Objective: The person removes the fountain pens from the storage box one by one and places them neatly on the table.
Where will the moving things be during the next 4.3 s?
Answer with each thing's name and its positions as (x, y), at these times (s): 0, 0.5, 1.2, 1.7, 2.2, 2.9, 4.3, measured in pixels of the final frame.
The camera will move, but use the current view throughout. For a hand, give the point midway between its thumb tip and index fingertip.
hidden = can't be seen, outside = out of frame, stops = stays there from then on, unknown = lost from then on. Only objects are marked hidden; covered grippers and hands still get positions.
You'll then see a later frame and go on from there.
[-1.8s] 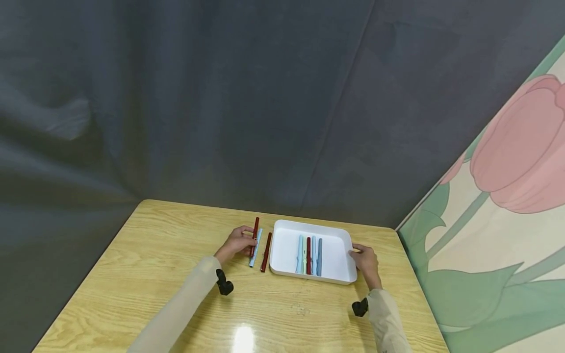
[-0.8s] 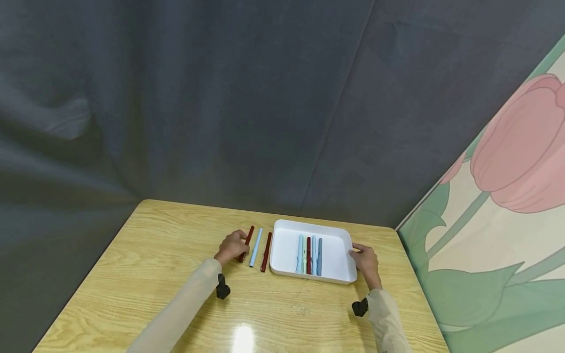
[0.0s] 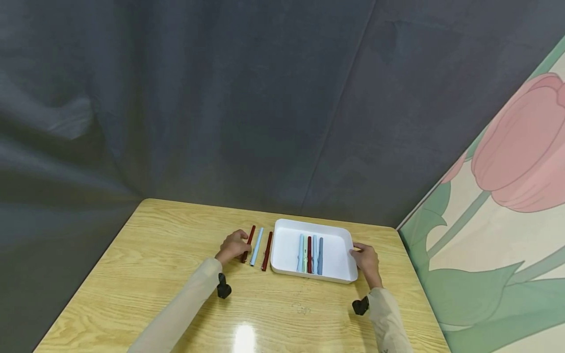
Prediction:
light blue fountain pen: (300, 252) (300, 252) (300, 252) (300, 252) (300, 252) (292, 251) (294, 237)
left hand: (255, 245) (260, 235) (279, 229) (297, 240) (309, 250) (304, 259) (301, 240)

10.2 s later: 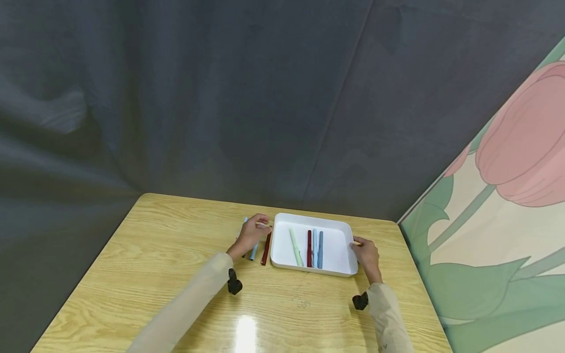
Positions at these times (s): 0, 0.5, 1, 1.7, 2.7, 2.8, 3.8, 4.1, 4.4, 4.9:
light green fountain pen: (296, 247) (296, 247) (296, 250) (292, 243) (294, 245) (294, 245) (280, 228) (265, 227) (252, 226) (237, 227)
left hand: (276, 224) (291, 233) (302, 245) (296, 254) (295, 250) (297, 248) (286, 231) (273, 227) (260, 225) (244, 225)

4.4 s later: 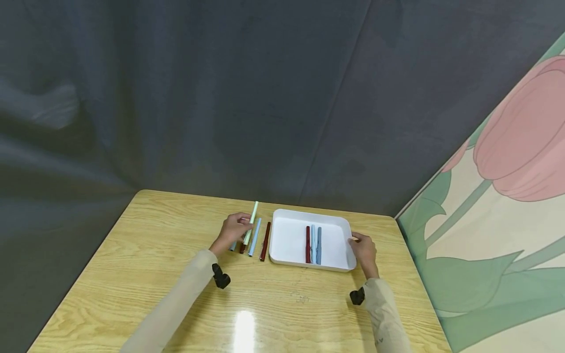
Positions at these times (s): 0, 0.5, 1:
light green fountain pen: (251, 223) (236, 224) (229, 228)
left hand: (259, 222) (243, 222) (238, 227)

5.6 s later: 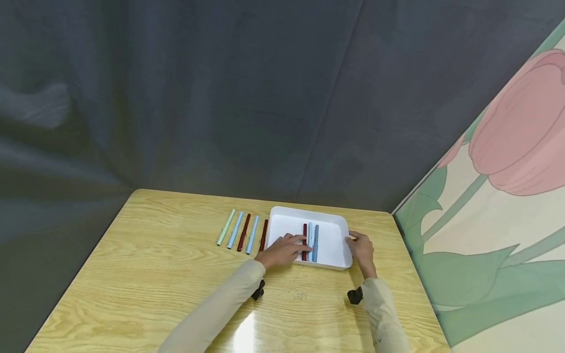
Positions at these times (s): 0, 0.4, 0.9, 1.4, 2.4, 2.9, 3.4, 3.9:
dark red fountain pen: (305, 242) (299, 240) (289, 238) (286, 238) (286, 231) (278, 228) (265, 225) (243, 221)
light blue fountain pen: (311, 241) (305, 238) (297, 235) stops
left hand: (313, 249) (308, 248) (299, 247) (296, 240) (297, 230) (288, 225) (274, 220) (252, 215)

